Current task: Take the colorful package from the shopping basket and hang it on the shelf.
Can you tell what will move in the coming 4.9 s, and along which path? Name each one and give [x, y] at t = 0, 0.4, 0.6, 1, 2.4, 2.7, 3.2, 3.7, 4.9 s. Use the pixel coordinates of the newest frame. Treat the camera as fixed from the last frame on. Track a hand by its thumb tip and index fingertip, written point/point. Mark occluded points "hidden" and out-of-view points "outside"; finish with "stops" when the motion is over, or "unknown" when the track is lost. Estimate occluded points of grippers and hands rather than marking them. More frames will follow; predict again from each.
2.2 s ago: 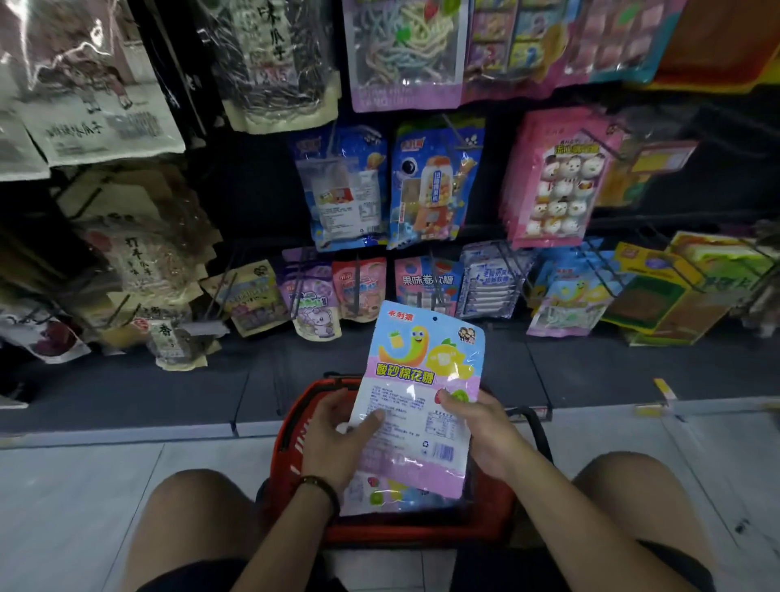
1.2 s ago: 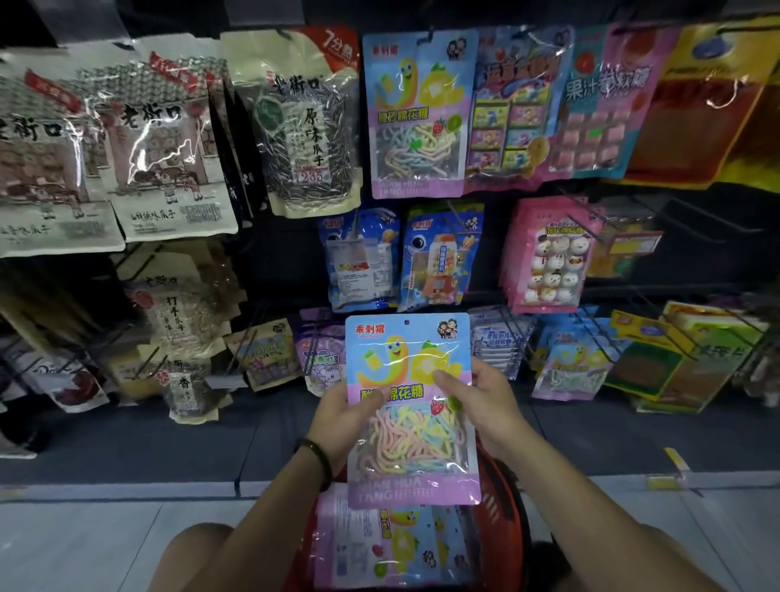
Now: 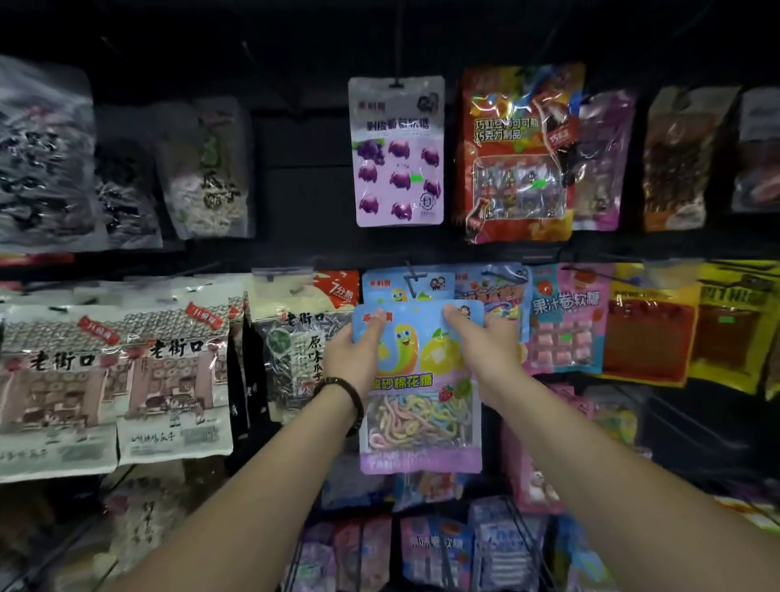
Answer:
blue and pink marshmallow bag: [419, 387] [418, 378] [414, 375] [415, 380] [408, 297] stops
left hand: [385, 307]/[390, 321] [385, 291]/[386, 307] [381, 288]/[379, 304] [386, 293]/[387, 311] outside outside outside outside outside
right hand: [447, 306]/[447, 327] [444, 290]/[451, 315] [437, 288]/[439, 307] [440, 293]/[442, 310] outside outside outside outside outside

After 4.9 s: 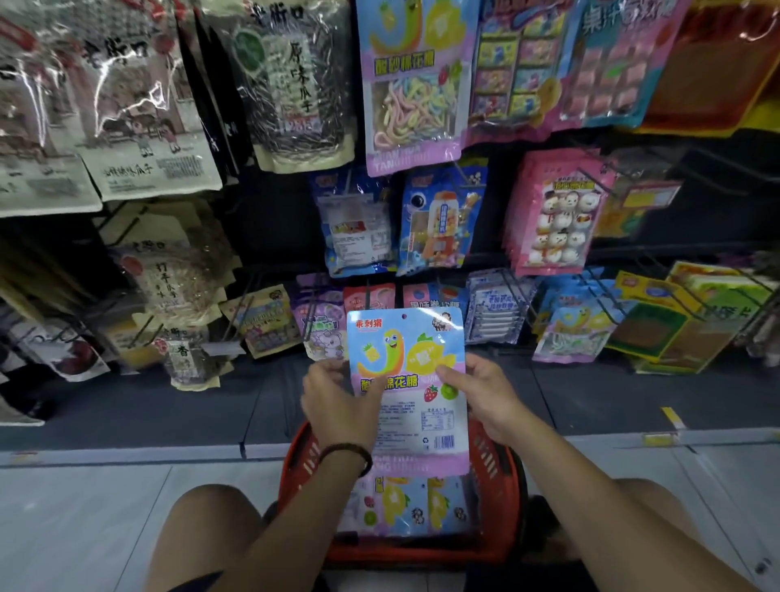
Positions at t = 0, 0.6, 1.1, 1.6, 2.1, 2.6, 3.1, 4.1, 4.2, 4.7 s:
blue and pink marshmallow bag: [408, 392] [411, 368] [413, 325] [426, 176] [433, 128] [428, 134] [423, 116] hidden hidden hidden
blue and pink marshmallow bag: [390, 507] [390, 507] [390, 507] [390, 507] [390, 507] [390, 507] [390, 507] [390, 507] [367, 424] [363, 410]
left hand: [386, 374]/[350, 365] [382, 331]/[392, 329] [377, 251]/[380, 250] [382, 24]/[381, 32] outside outside outside/[355, 5] [354, 478]/[358, 472] stops
right hand: [437, 370]/[437, 372] [439, 316]/[461, 300] [450, 256]/[445, 252] [472, 8]/[479, 65] outside outside/[474, 2] [463, 1]/[489, 20] [413, 490]/[420, 503] [415, 486]/[425, 507] [397, 484]/[398, 485]

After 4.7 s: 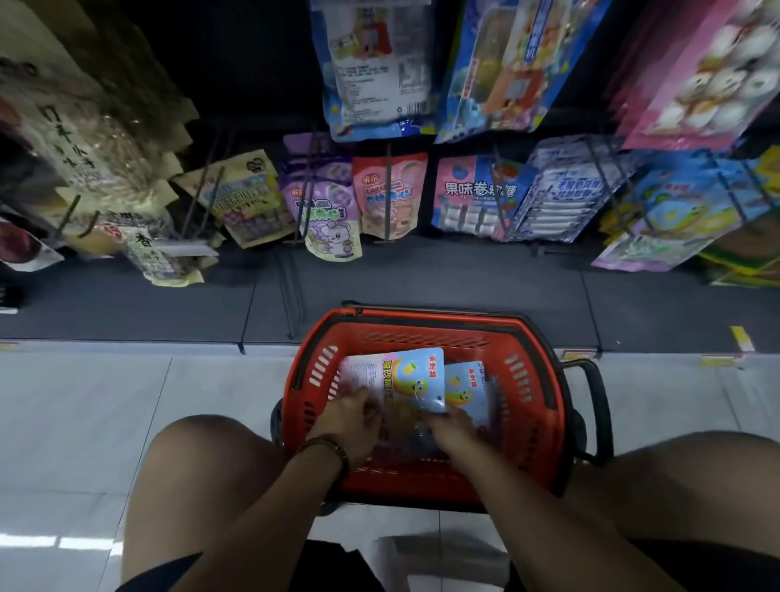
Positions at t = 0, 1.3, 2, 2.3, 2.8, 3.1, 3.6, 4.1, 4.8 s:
blue and pink marshmallow bag: [395, 397] [516, 358] [514, 333] [529, 271] outside hidden outside outside outside
left hand: [373, 413]/[375, 410] [525, 402]/[485, 314] [465, 259]/[446, 219] [475, 146]/[467, 109] unknown
right hand: [419, 412]/[420, 412] [523, 316]/[518, 304] [567, 247]/[560, 225] [647, 123]/[636, 100] unknown

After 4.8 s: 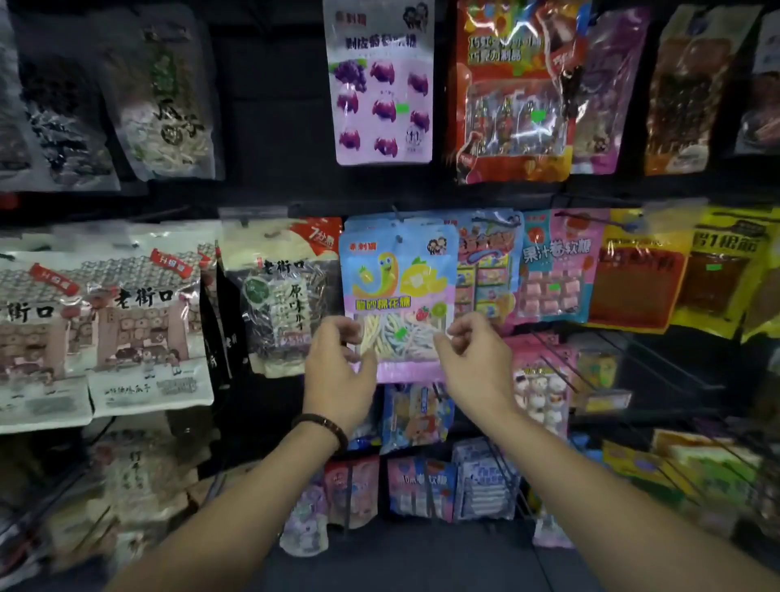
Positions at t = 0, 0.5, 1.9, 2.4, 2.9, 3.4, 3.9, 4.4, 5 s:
blue and pink marshmallow bag: outside outside outside outside outside outside [399, 533] [404, 356] [408, 320]
left hand: [371, 347]/[359, 332] outside outside outside outside/[392, 564] [362, 538]/[368, 527] [369, 450]/[368, 451] [363, 261]/[373, 292] [359, 236]/[360, 269]
right hand: [437, 334]/[449, 338] outside outside outside [407, 556]/[397, 560] [432, 504]/[440, 487] [434, 428]/[429, 440] [443, 254]/[460, 300] [442, 229]/[465, 260]

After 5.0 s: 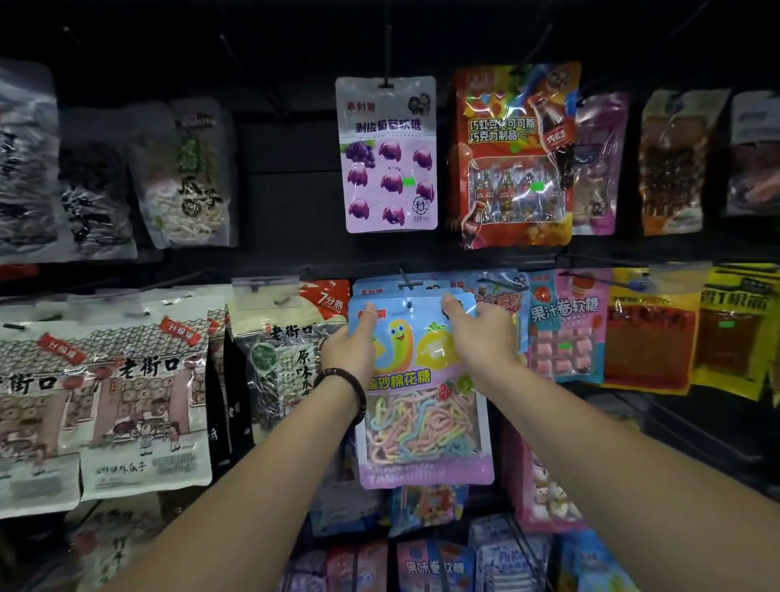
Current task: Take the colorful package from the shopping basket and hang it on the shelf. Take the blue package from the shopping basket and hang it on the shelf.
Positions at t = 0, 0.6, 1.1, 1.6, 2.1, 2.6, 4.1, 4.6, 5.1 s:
blue and pink marshmallow bag: [419, 388] [409, 383] [412, 371] stops
left hand: [368, 302]/[369, 336] [358, 323]/[347, 336] outside/[359, 590] outside outside outside outside outside [419, 525]/[426, 532]
right hand: [450, 294]/[476, 325] [454, 313]/[476, 322] [419, 575]/[429, 580] outside outside outside outside outside [495, 512]/[493, 546]

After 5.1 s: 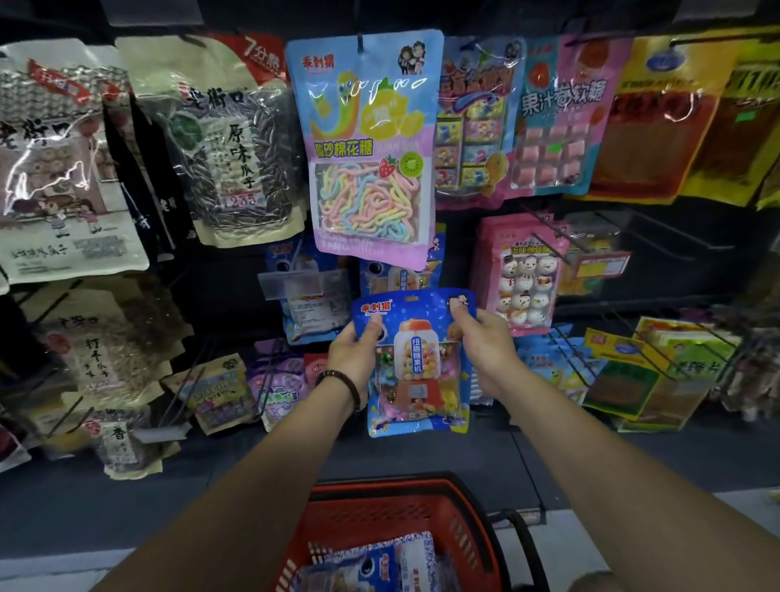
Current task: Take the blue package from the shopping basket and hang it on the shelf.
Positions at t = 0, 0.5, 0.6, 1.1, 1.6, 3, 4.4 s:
dark blue candy machine bag: [416, 361] [419, 329] [418, 324] [413, 305] stops
dark blue candy machine bag: [351, 575] [351, 575] [351, 575] [351, 575] [351, 575] [357, 576] [407, 467]
left hand: [378, 312]/[386, 321] [376, 275]/[374, 286] [375, 267]/[373, 282] [367, 272]/[371, 289] [344, 509]/[348, 505] [333, 583]/[325, 534] [368, 455]/[367, 435]
right hand: [454, 299]/[448, 326] [457, 277]/[452, 299] [456, 269]/[449, 290] [449, 274]/[449, 285] [406, 490]/[408, 489] [382, 537]/[374, 543] [430, 420]/[431, 409]

